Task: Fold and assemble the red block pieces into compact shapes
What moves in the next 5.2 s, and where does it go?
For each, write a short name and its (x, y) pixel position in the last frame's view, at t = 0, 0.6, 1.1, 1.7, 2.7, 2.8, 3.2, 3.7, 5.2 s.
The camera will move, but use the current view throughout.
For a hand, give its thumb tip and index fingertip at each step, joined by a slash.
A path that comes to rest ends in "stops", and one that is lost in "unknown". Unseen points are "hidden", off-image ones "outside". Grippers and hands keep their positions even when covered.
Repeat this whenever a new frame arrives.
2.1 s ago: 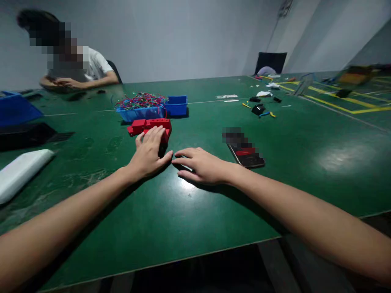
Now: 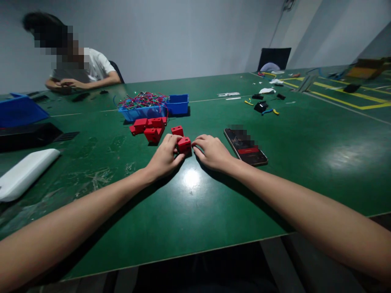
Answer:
red plastic U-shaped block: (181, 140) (190, 144) (188, 147) (188, 146) (189, 146) (189, 146) (189, 146) (189, 146) (194, 139)
left hand: (184, 153)/(184, 142) (190, 152)/(185, 153) (185, 144)/(187, 149) (183, 146)/(186, 147) (184, 145)/(188, 145) (185, 147)/(188, 145) (184, 148)/(185, 146) (184, 144)/(186, 147) (188, 150)/(190, 147)
right hand: (194, 147)/(191, 148) (187, 143)/(190, 148) (189, 142)/(186, 149) (189, 141)/(185, 147) (190, 142)/(186, 146) (190, 142)/(186, 146) (190, 141)/(184, 145) (190, 142)/(184, 146) (193, 135)/(189, 142)

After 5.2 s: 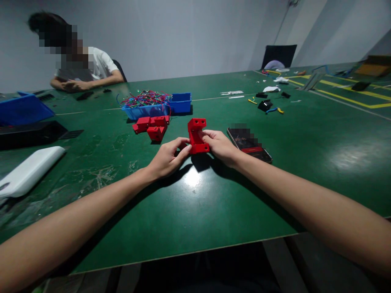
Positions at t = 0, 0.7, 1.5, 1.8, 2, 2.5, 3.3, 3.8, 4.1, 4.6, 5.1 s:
red plastic U-shaped block: (197, 137) (186, 142) (193, 136) (189, 135) (189, 136) (198, 147) (192, 139) (188, 135) (190, 132) (192, 133) (195, 134)
left hand: (192, 148)/(193, 145) (185, 139)/(183, 129) (189, 144)/(183, 128) (184, 136)/(181, 130) (182, 136)/(178, 124) (191, 157)/(195, 134) (190, 147)/(184, 129) (183, 132)/(177, 122) (188, 137)/(183, 131) (187, 137)/(182, 136) (190, 147)/(183, 128)
right hand: (197, 133)/(192, 140) (192, 132)/(189, 142) (195, 130)/(197, 132) (193, 145)/(194, 135) (191, 150)/(196, 141) (191, 160)/(189, 146) (193, 157)/(188, 142) (191, 145)/(196, 129) (198, 128)/(198, 129) (202, 121)/(199, 133) (207, 122)/(200, 132)

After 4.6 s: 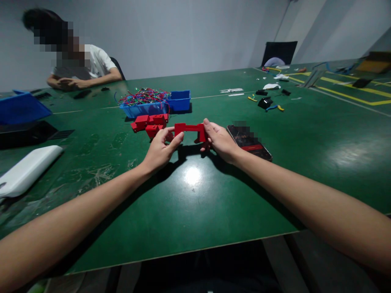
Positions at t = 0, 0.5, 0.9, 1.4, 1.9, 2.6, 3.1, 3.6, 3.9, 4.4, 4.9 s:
red plastic U-shaped block: (190, 130) (193, 131) (190, 130) (192, 133) (186, 136) (179, 136) (180, 134) (185, 130) (184, 133) stops
left hand: (185, 135)/(180, 133) (187, 145)/(181, 126) (187, 142)/(181, 128) (191, 144)/(187, 138) (190, 155)/(190, 143) (193, 151)/(190, 143) (193, 145)/(190, 141) (189, 142)/(183, 136) (186, 143)/(180, 132) (185, 144)/(178, 133) (183, 142)/(176, 122)
right hand: (201, 118)/(198, 130) (206, 119)/(199, 130) (200, 123)/(196, 132) (192, 139)/(197, 124) (184, 149)/(187, 124) (184, 153)/(185, 132) (187, 151)/(187, 134) (193, 143)/(193, 126) (193, 143)/(193, 118) (193, 143)/(191, 122) (188, 152)/(187, 130)

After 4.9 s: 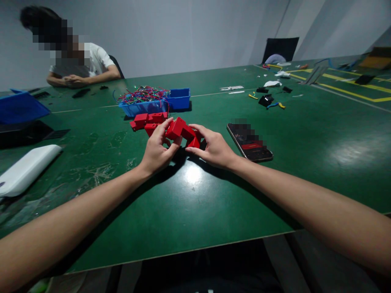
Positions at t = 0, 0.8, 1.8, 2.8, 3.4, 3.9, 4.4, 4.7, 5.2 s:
red plastic U-shaped block: (184, 133) (185, 136) (186, 132) (193, 142) (187, 137) (184, 152) (188, 152) (188, 145) (195, 139)
left hand: (181, 140)/(174, 119) (185, 141)/(181, 126) (192, 141)/(181, 147) (194, 164)/(187, 154) (192, 160)/(188, 156) (189, 158)/(191, 150) (188, 161)/(191, 139) (189, 152)/(189, 137) (190, 141)/(190, 145)
right hand: (186, 150)/(186, 128) (189, 133)/(189, 123) (195, 124)/(194, 126) (190, 139)/(189, 123) (194, 142)/(189, 134) (191, 154)/(182, 144) (198, 148)/(189, 138) (192, 152)/(188, 147) (189, 142)/(195, 142)

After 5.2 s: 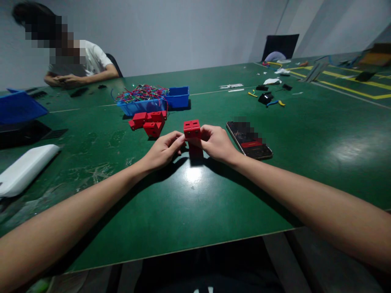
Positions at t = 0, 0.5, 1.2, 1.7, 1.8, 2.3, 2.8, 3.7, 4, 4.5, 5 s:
right hand: (187, 139)/(194, 140) (189, 136)/(188, 143) (189, 134)/(188, 145) (190, 135)/(188, 144) (190, 135)/(188, 144) (190, 135)/(189, 144) (190, 136)/(189, 144) (189, 137)/(187, 144) (190, 137)/(185, 142) (192, 137)/(186, 141) (196, 137)/(193, 146)

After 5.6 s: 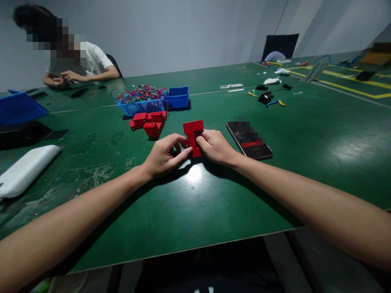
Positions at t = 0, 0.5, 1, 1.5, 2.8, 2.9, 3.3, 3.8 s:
red plastic U-shaped block: (193, 138) (190, 135) (185, 138) (180, 141) (195, 143) (195, 142) (195, 136) (188, 135)
right hand: (196, 137)/(193, 145) (194, 136)/(188, 142) (192, 141)/(186, 142) (187, 146)/(182, 133) (196, 139)/(193, 132) (195, 137)/(193, 130) (201, 135)/(196, 123) (200, 137)/(190, 125)

